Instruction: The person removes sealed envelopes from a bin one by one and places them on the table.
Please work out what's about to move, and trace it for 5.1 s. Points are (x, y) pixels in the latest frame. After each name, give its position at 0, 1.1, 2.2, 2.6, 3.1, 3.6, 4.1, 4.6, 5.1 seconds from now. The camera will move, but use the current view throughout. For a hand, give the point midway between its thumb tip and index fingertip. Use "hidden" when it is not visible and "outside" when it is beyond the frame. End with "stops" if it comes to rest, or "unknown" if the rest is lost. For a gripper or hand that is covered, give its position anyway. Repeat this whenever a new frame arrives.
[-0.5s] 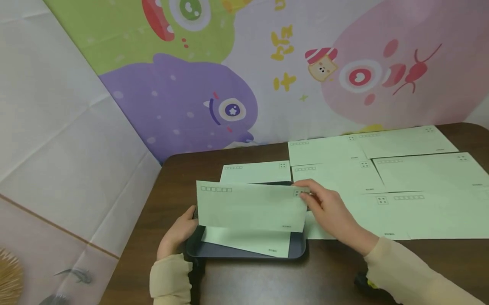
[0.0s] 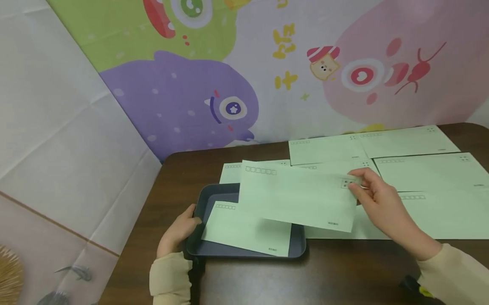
large pale green envelope: (298, 196) (389, 263) (371, 272) (370, 271) stops
right hand: (339, 179) (420, 227) (391, 240) (392, 240) (392, 240) (392, 241) (392, 244) (363, 216) (286, 209)

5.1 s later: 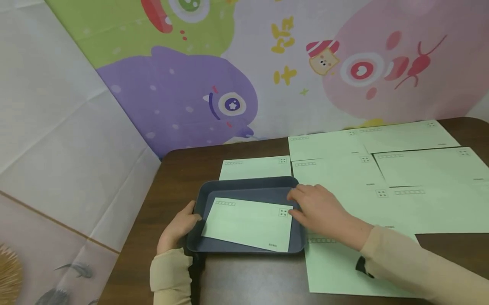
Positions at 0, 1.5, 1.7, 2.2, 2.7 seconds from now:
small pale green envelope: (248, 225) (245, 222) (244, 219) (251, 209) hidden
right hand: (286, 205) (268, 206) (267, 205) (274, 201) unknown

